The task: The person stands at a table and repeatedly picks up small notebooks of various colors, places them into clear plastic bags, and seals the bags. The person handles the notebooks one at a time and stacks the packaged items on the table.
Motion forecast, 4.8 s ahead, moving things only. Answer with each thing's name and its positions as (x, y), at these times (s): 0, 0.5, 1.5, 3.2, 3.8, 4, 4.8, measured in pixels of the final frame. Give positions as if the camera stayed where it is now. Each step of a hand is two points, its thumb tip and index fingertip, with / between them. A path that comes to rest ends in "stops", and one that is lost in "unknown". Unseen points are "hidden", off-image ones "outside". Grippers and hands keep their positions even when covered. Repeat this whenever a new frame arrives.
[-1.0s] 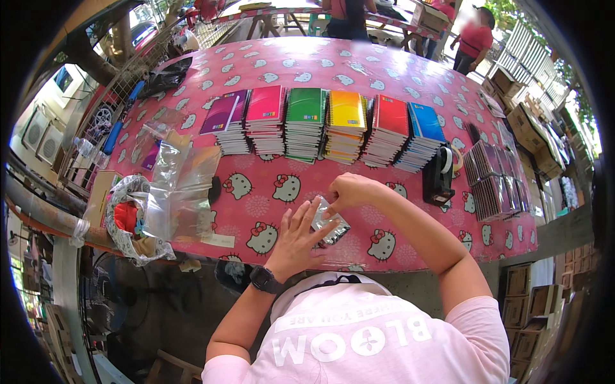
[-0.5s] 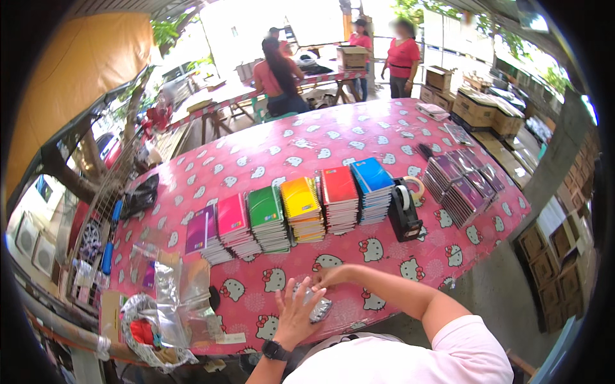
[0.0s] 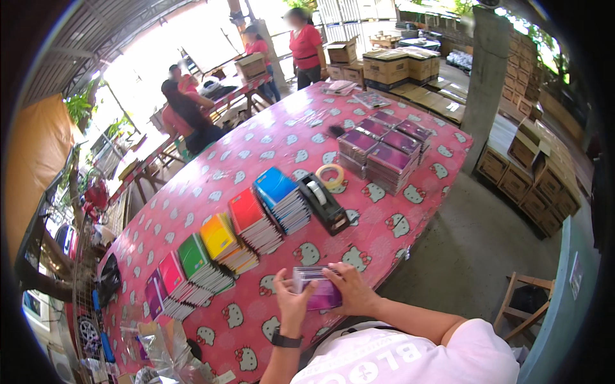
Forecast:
plastic-wrapped notebook pack with purple cover: (317, 288) (398, 113) (386, 112) stops
clear plastic bag: hidden hidden hidden (144, 322) (231, 318) (253, 325) (276, 297)
left hand: (314, 283)/(284, 271) (315, 307)/(309, 302) outside (213, 375)/(197, 372) (252, 337)/(256, 327) (256, 326)/(262, 316) (268, 319)/(256, 313)
right hand: (332, 309)/(329, 269) (398, 130)/(409, 110) (327, 232)/(322, 231) (164, 278)/(164, 285) (271, 372)/(268, 369) (279, 344)/(275, 334) (309, 304)/(297, 290)

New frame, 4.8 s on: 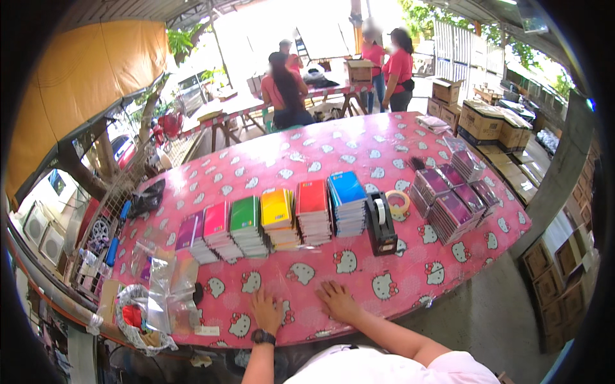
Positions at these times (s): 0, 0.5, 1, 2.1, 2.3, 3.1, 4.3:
left hand: (278, 302)/(270, 292) (254, 317)/(246, 310) (241, 324)/(230, 317) (246, 322)/(232, 317) (246, 322)/(232, 317) stops
right hand: (321, 307)/(318, 289) (332, 319)/(329, 305) (331, 318)/(329, 307) (334, 316)/(332, 306) stops

